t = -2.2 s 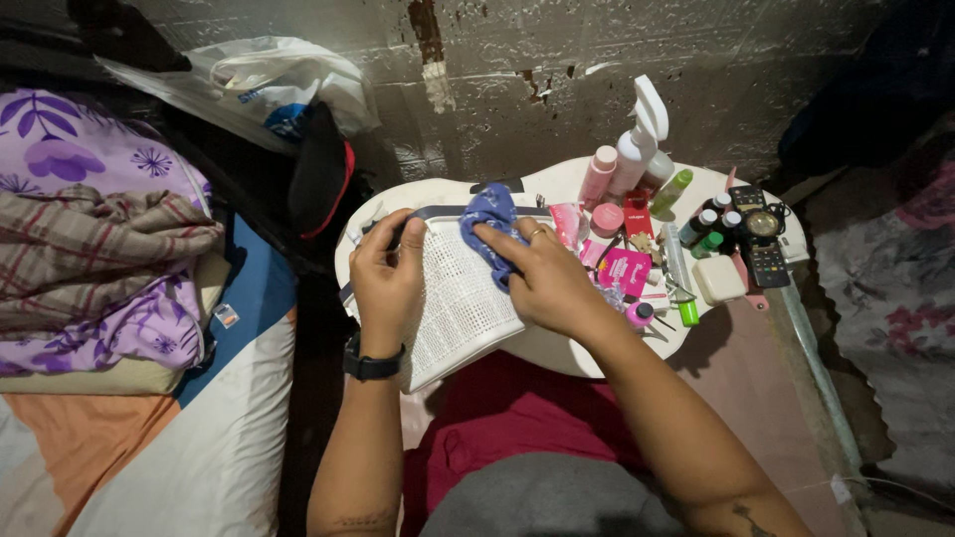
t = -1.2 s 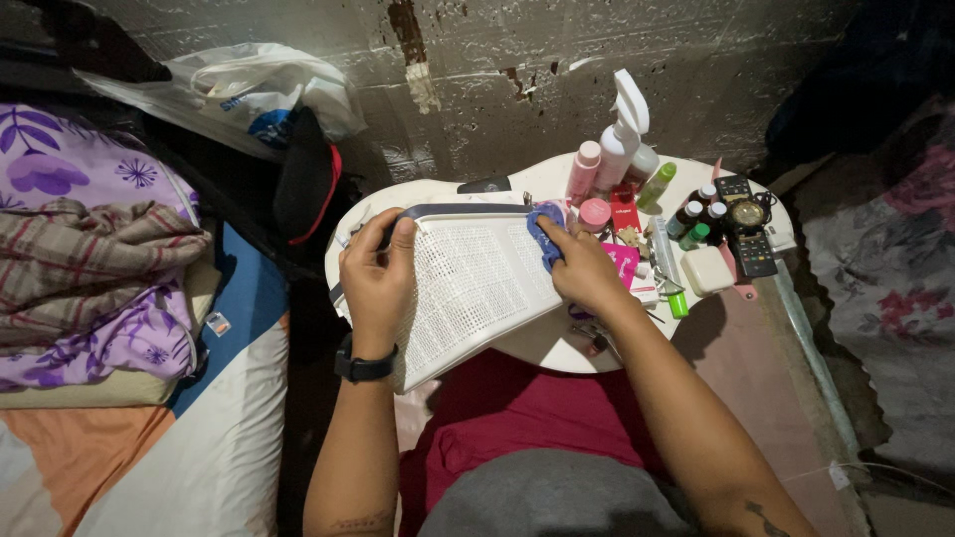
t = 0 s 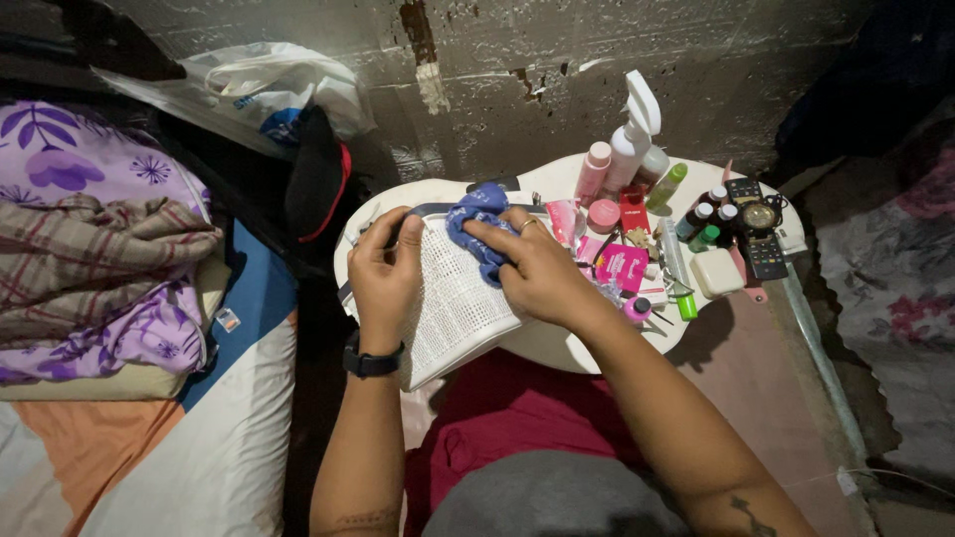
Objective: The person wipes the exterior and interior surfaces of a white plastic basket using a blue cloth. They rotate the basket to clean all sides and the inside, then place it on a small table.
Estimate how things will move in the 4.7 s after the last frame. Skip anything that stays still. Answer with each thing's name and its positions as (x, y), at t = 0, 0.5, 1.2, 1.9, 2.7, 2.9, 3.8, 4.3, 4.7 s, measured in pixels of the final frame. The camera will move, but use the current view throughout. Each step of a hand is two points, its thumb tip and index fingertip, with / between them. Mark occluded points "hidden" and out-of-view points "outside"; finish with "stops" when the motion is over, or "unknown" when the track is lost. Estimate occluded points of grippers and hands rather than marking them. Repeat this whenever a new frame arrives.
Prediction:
blue cloth: (482, 227) (518, 230) (561, 242) (461, 251) (532, 237) (539, 238) (464, 255) (507, 242) (526, 238)
right hand: (510, 267)/(465, 224) (539, 265)/(506, 222) (575, 264)/(561, 225) (458, 313)/(439, 248) (528, 261)/(524, 223) (536, 259)/(534, 222) (458, 309)/(443, 248) (503, 273)/(497, 231) (523, 260)/(521, 222)

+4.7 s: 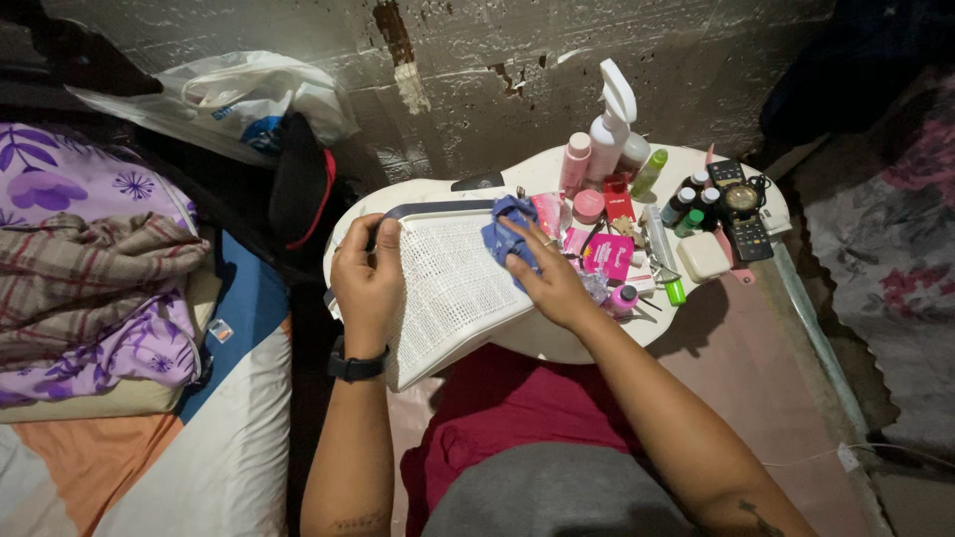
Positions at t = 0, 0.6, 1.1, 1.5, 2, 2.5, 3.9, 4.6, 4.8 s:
blue cloth: (510, 236) (586, 234) (425, 279) (466, 260) (521, 230) (539, 211) (519, 221) (568, 213) (496, 242)
left hand: (395, 221)/(396, 228) (313, 260)/(347, 261) (335, 266)/(322, 247) (343, 259)/(341, 240) stops
right hand: (509, 259)/(505, 221) (601, 223)/(593, 216) (425, 342)/(404, 287) (459, 306)/(449, 250) (518, 252)/(520, 210) (542, 244)/(545, 194) (512, 249)/(516, 205) (567, 224)/(582, 187) (508, 281)/(503, 222)

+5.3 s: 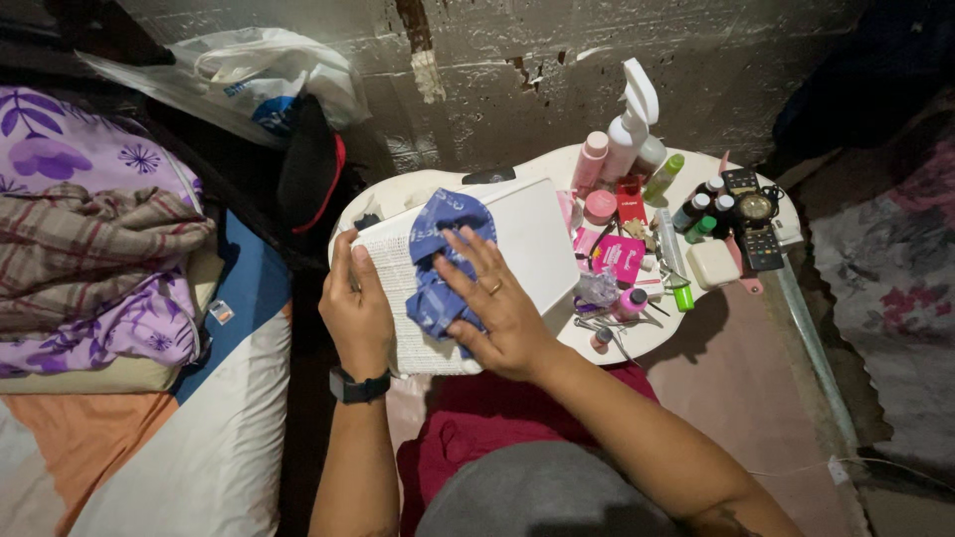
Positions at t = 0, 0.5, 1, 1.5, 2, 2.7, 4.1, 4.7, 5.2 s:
blue cloth: (448, 263) (490, 239) (534, 225) (560, 234) (449, 261) (474, 242) (563, 212) (466, 249) (490, 239)
right hand: (447, 325)/(438, 260) (490, 289)/(483, 234) (530, 260)/(531, 216) (562, 238)/(571, 204) (448, 322)/(424, 267) (472, 285)/(461, 239) (564, 234)/(564, 196) (458, 311)/(447, 260) (478, 296)/(472, 246)

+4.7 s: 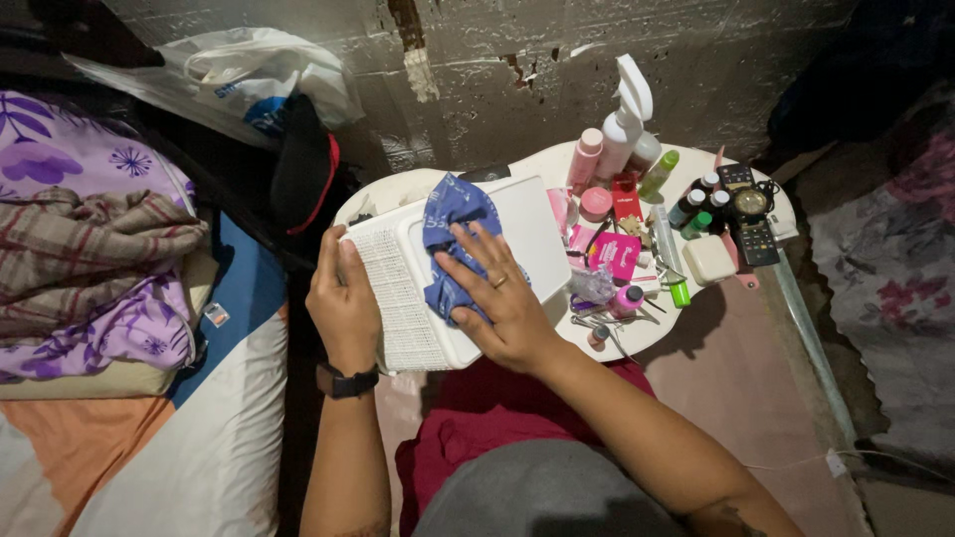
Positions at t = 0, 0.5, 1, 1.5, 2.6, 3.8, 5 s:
blue cloth: (460, 246) (484, 236) (528, 222) (557, 237) (433, 242) (549, 208) (454, 252)
right hand: (452, 309)/(441, 258) (472, 294)/(465, 244) (513, 264)/(516, 221) (549, 251)/(552, 217) (436, 320)/(425, 262) (539, 228)/(547, 194) (435, 325)/(434, 265)

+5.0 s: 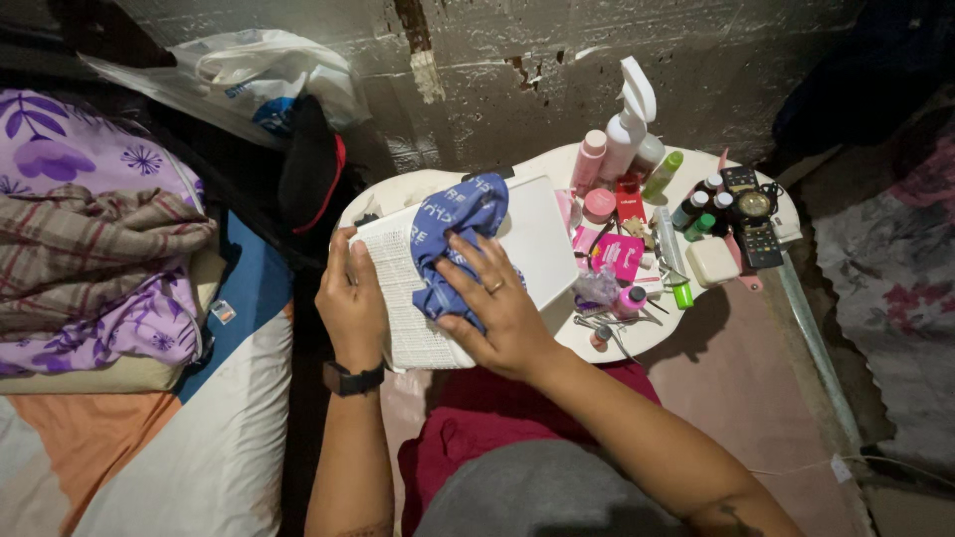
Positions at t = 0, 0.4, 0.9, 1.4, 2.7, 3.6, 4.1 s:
blue cloth: (458, 249) (481, 228) (537, 203) (558, 201) (440, 255) (488, 229) (529, 207)
right hand: (439, 321)/(438, 262) (470, 278)/(469, 227) (526, 227)/(536, 194) (548, 220)/(560, 192) (434, 339)/(412, 273) (479, 288)/(471, 230) (516, 250)/(519, 201)

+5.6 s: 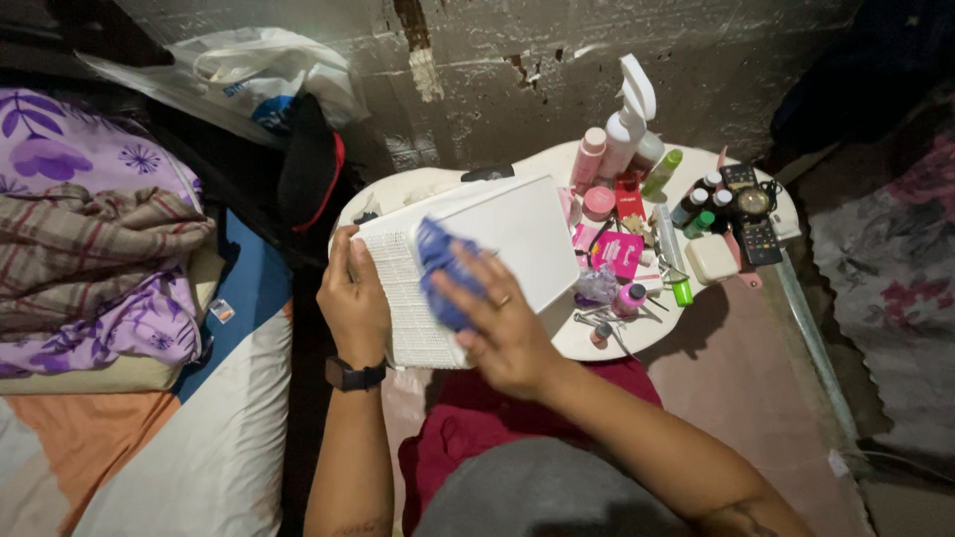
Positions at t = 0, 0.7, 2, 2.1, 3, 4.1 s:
white plastic basket: (458, 270) (456, 267) (454, 290) (459, 291) (473, 259) (467, 259)
blue cloth: (449, 272) (494, 226) (553, 220) (550, 218) (565, 174) (533, 191)
left hand: (358, 240)/(356, 224) (359, 237)/(356, 223) (343, 284)/(340, 276) (344, 298)/(336, 279) (406, 313)/(356, 267) (430, 319)/(402, 197)
right hand: (456, 333)/(442, 277) (493, 261)/(488, 217) (556, 224)/(561, 208) (561, 226)/(564, 212) (573, 175)/(577, 169) (561, 204)/(557, 166)

